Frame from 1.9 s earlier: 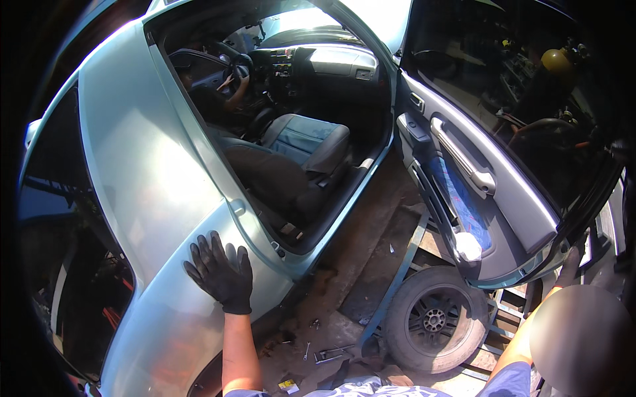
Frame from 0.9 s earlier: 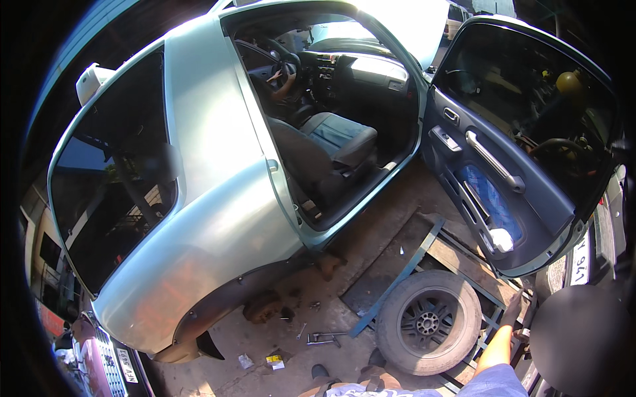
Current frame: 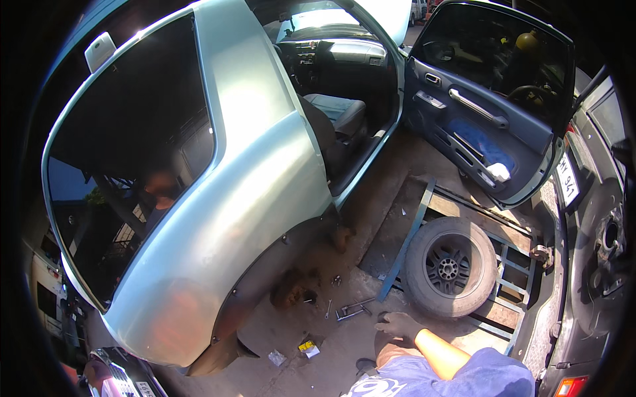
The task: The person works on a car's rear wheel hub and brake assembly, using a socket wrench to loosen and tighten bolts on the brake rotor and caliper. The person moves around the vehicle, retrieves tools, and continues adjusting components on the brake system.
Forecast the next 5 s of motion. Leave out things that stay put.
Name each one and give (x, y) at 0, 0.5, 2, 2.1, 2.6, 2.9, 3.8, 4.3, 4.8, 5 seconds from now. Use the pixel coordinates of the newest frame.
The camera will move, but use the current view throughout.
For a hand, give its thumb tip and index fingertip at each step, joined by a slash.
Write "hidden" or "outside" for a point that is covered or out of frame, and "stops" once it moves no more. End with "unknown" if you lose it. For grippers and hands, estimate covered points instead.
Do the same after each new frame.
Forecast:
chrome ratchet socket wrench: (351, 315) (351, 315) (351, 315) (350, 316) (351, 315) (342, 308) (329, 296) (302, 290) hidden hidden
left hand: (321, 386)/(321, 387) outside (269, 284)/(271, 276) (270, 283)/(271, 276) (270, 283)/(270, 275) (267, 283)/(268, 274) (274, 286)/(274, 279) (284, 283)/(279, 278) (267, 298)/(269, 297) (273, 299)/(276, 297)
right hand: (378, 328)/(386, 327) (370, 368)/(372, 366) (351, 325)/(350, 324) (347, 322)/(346, 321) (349, 322)/(349, 322) (339, 317)/(337, 316) (331, 298)/(332, 295) (317, 271)/(315, 269) (288, 267)/(287, 266) (286, 269)/(287, 267)

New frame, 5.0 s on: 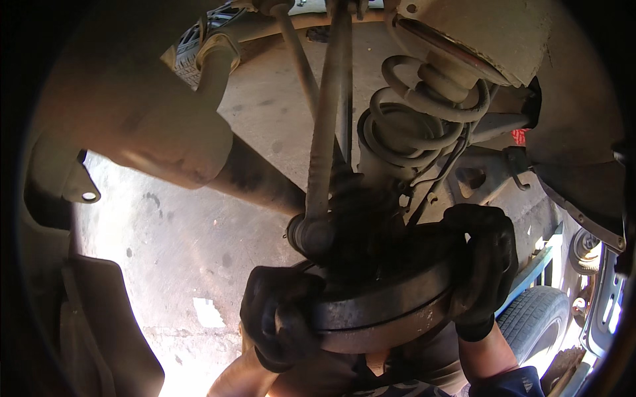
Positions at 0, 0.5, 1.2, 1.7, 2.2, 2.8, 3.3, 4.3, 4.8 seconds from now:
chrome ratchet socket wrench: hidden hidden hidden hidden hidden (419, 324) (585, 185) (463, 202) (478, 202)
left hand: (297, 299)/(308, 286) (305, 305)/(311, 292) (316, 297)/(313, 279) (207, 246)/(210, 241) (247, 254)/(225, 247) (230, 235)/(212, 233) (230, 223)/(209, 219) stops
right hand: (487, 243)/(459, 215) (443, 251)/(448, 223) (400, 275)/(399, 261) (409, 252)/(416, 248) (469, 260)/(479, 241) (427, 277)/(436, 259) (576, 203)/(572, 158) (417, 222)/(416, 180) (422, 209)/(427, 179)

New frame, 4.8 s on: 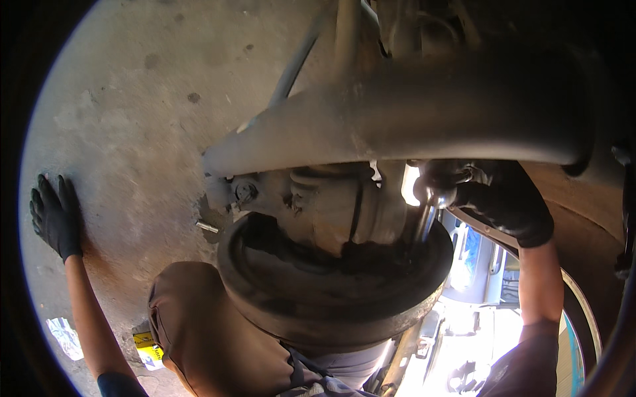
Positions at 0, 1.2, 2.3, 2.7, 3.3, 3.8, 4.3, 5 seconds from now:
right hand: (439, 195)/(426, 167) (470, 211)/(446, 179) (434, 199)/(423, 168) (429, 206)/(448, 175) (443, 199)/(434, 165) (449, 196)/(425, 165) (437, 197)/(424, 167) (428, 206)/(443, 159)

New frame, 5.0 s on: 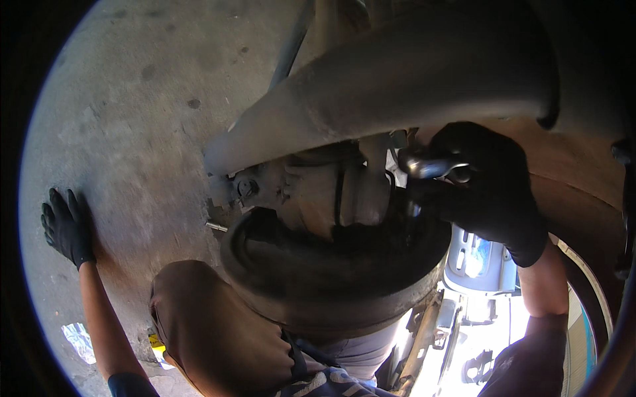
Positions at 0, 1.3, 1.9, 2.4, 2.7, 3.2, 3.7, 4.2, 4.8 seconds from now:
chrome ratchet socket wrench: (431, 169) (464, 163) (464, 162) (471, 161) (474, 158) (471, 155) stops
right hand: (424, 187)/(435, 139) (429, 177)/(458, 158) (426, 176)/(461, 159) (436, 170)/(465, 159) (442, 169)/(461, 158) (441, 166)/(458, 160) (440, 168)/(459, 159) (440, 167)/(457, 159) (439, 169)/(455, 156)

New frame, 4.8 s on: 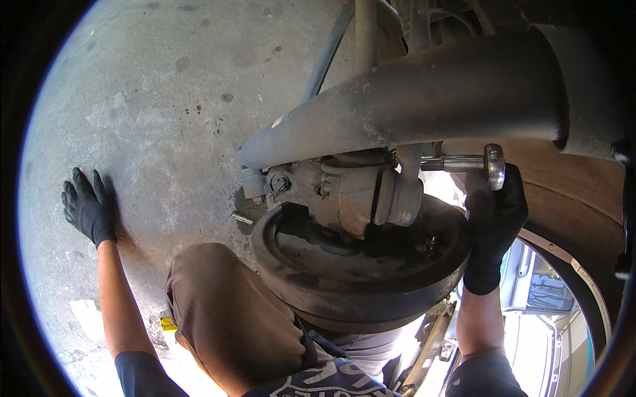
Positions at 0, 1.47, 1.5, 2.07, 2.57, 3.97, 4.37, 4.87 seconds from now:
chrome ratchet socket wrench: (491, 167) (491, 170) (491, 170) (492, 166) (490, 166) (452, 178) (453, 186) (445, 181)
right hand: (463, 179)/(479, 167) (464, 181)/(479, 174) (464, 180)/(479, 173) (466, 177)/(479, 171) (469, 176)/(482, 154) (453, 197)/(441, 162) (462, 201)/(448, 158) (466, 193)/(431, 152)

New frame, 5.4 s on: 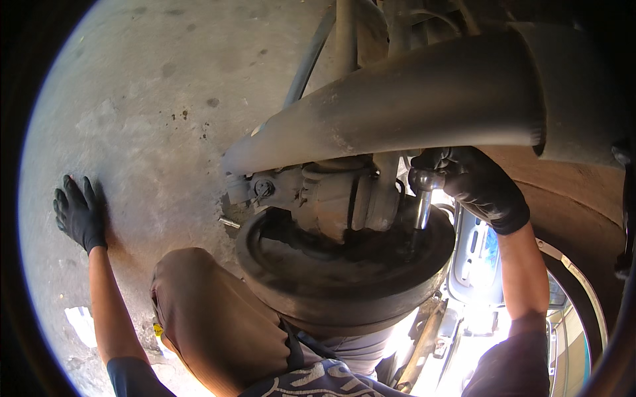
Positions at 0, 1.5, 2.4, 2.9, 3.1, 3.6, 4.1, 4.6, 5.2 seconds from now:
right hand: (432, 187)/(418, 163) (435, 182)/(444, 165) (435, 186)/(432, 166) (432, 189)/(436, 170) (428, 191)/(425, 169) (462, 203)/(456, 173) (445, 182)/(413, 149) (433, 180)/(413, 163) (430, 194)/(426, 152)

